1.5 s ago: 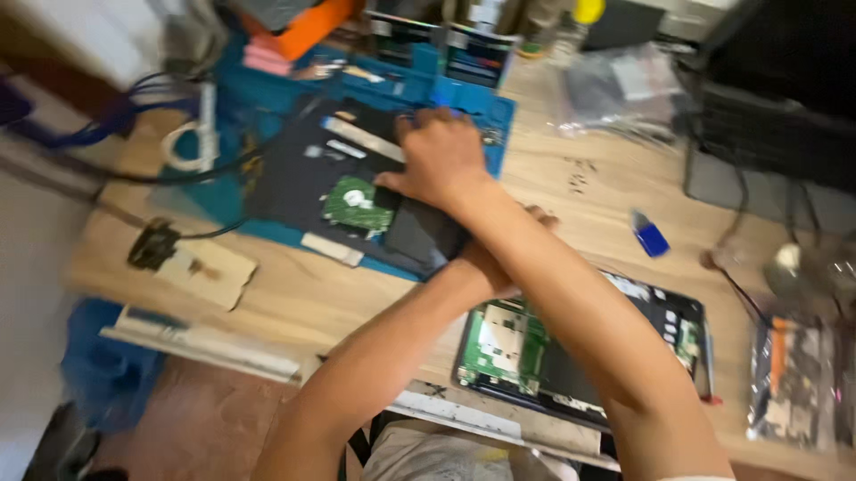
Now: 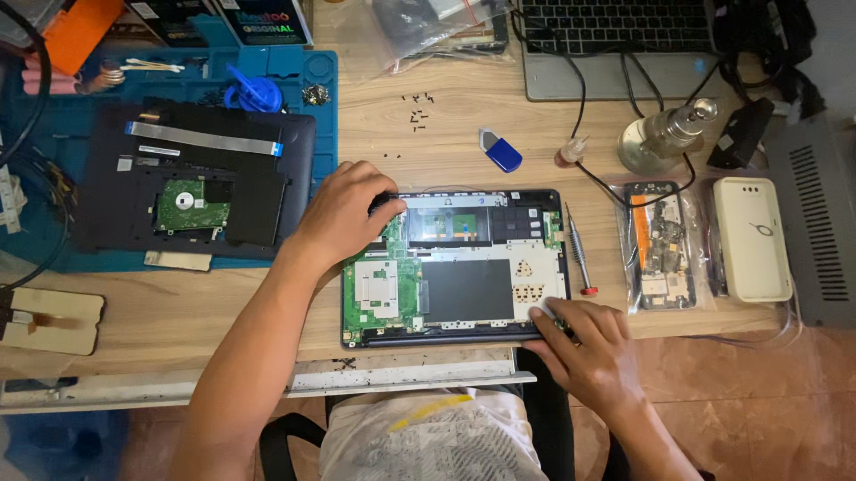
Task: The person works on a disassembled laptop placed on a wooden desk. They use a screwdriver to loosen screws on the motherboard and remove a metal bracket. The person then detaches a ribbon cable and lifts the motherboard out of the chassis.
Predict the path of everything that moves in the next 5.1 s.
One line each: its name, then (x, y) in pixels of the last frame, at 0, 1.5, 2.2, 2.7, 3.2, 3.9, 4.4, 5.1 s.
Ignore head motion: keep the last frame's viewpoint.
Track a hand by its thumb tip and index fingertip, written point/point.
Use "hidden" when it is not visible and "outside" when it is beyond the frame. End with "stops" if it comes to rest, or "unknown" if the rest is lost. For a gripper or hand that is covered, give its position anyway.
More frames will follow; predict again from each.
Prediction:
open laptop chassis with green motherboard: (456, 267) (457, 262) (461, 265) (457, 258) (466, 243) stops
silver precision screwdriver with red cap: (579, 251) (620, 241) (609, 253) (582, 243) (589, 224) (588, 229) stops
left hand: (402, 205)/(396, 196) (399, 198)/(397, 187) (363, 189)/(378, 175) (378, 309)/(366, 255) (372, 250)/(373, 212) (371, 176)/(406, 186) (366, 173)/(378, 187) (371, 175)/(381, 192)
right hand: (524, 339)/(534, 314) (615, 263)/(636, 250) (611, 266)/(618, 260) (583, 255)/(591, 253) (589, 235)/(603, 227) (587, 237)/(594, 233) stops

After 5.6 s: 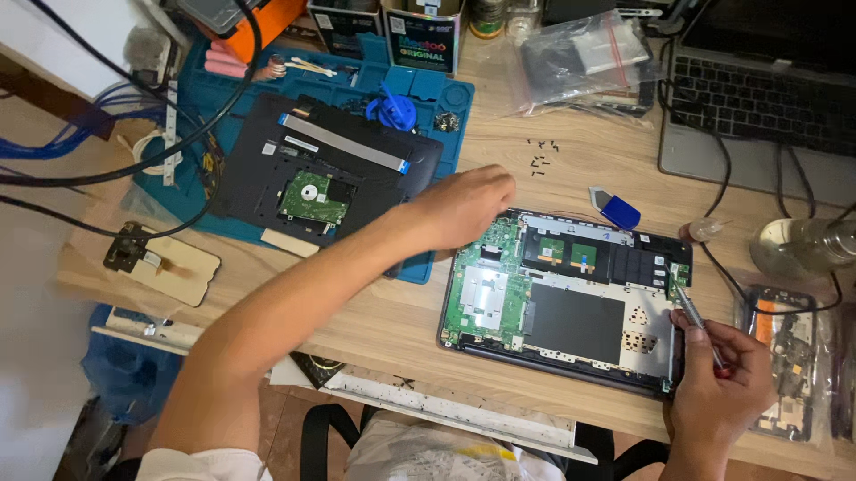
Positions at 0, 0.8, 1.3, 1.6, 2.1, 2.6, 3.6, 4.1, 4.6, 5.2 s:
left hand: (485, 202)/(493, 216) (481, 256)/(468, 272) (493, 286)/(489, 286) (485, 255)/(491, 267) (471, 236)/(494, 260) (467, 227)/(500, 249) (488, 265)/(483, 249) (487, 267)/(483, 250) (493, 264)/(483, 254) (451, 222)/(471, 214)

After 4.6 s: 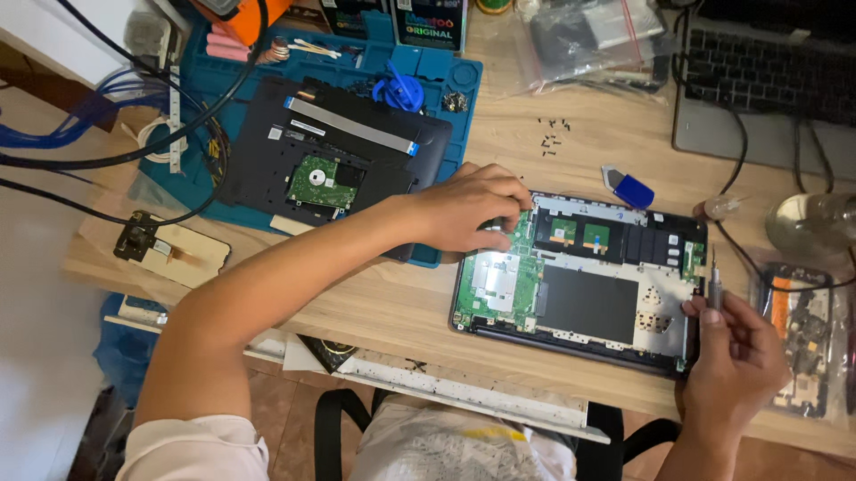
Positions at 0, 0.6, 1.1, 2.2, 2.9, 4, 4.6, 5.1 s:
left hand: (507, 247)/(497, 237) (463, 206)/(483, 198) (453, 212)/(475, 200) (463, 213)/(507, 204) (499, 341)/(501, 307) (493, 303)/(508, 310) (497, 309)/(508, 316) (505, 303)/(503, 313)

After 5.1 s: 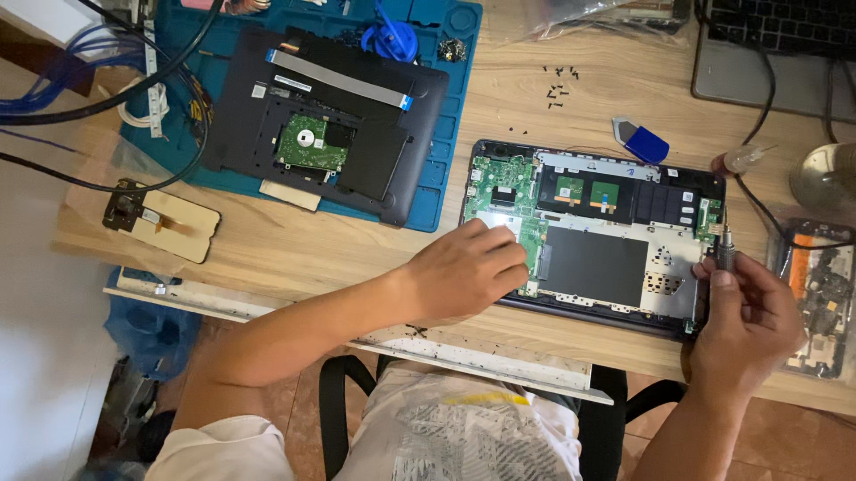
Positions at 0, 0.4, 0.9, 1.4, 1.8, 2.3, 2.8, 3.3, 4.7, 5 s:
left hand: (510, 264)/(508, 274) (516, 266)/(510, 268) (489, 266)/(511, 271) (500, 270)/(507, 278) (497, 266)/(501, 273) (510, 282)/(509, 272) (508, 274)/(506, 272) (499, 268)/(500, 273) (503, 285)/(502, 275) (504, 281)/(498, 282)

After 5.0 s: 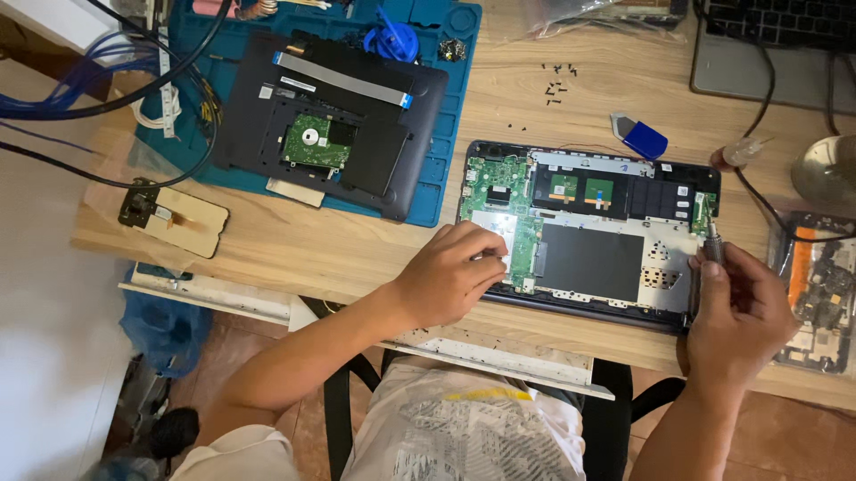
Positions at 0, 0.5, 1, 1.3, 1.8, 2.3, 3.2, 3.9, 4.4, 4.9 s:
open laptop chassis with green motherboard: (586, 237) (586, 237) (585, 233) (588, 221) (588, 217) (582, 214) (579, 215) (586, 216) stops
silver precision screwdriver with red cap: (713, 246) (714, 247) (714, 248) (718, 236) (684, 230) (577, 268) (556, 265) (534, 308) (537, 284) (534, 278)
left hand: (503, 274)/(497, 274) (501, 269)/(499, 271) (499, 298)/(498, 284) (503, 283)/(503, 271) (502, 279)/(504, 272) (505, 298)/(505, 275) (498, 298)/(504, 284) (503, 294)/(506, 268) (498, 289)/(499, 263) (494, 287)/(490, 268)
right hand: (715, 264)/(728, 248) (715, 264)/(726, 248) (717, 266)/(727, 248) (720, 258)/(727, 238) (681, 253)/(703, 237) (577, 277)/(585, 270) (542, 280)/(544, 251) (540, 295)/(517, 282) (538, 288)/(526, 247) (526, 279)/(524, 272)

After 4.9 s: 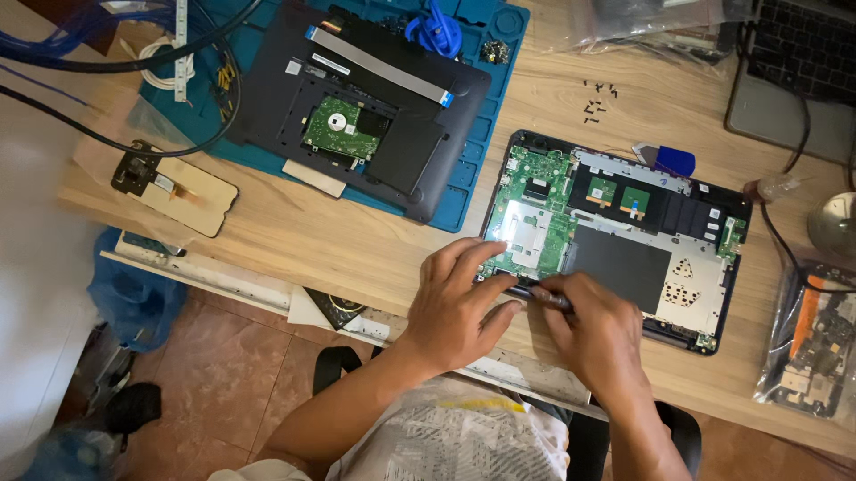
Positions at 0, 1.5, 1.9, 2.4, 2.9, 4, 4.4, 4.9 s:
left hand: (517, 305)/(514, 285) (509, 295)/(505, 267) (511, 294)/(511, 275) (507, 290)/(513, 278) (507, 292)/(515, 271) (509, 292)/(534, 280) stops
right hand: (543, 298)/(542, 291) (565, 309)/(562, 292) (559, 313)/(559, 294) (557, 310)/(557, 294) (566, 317)/(568, 304) (556, 305)/(557, 296) stops

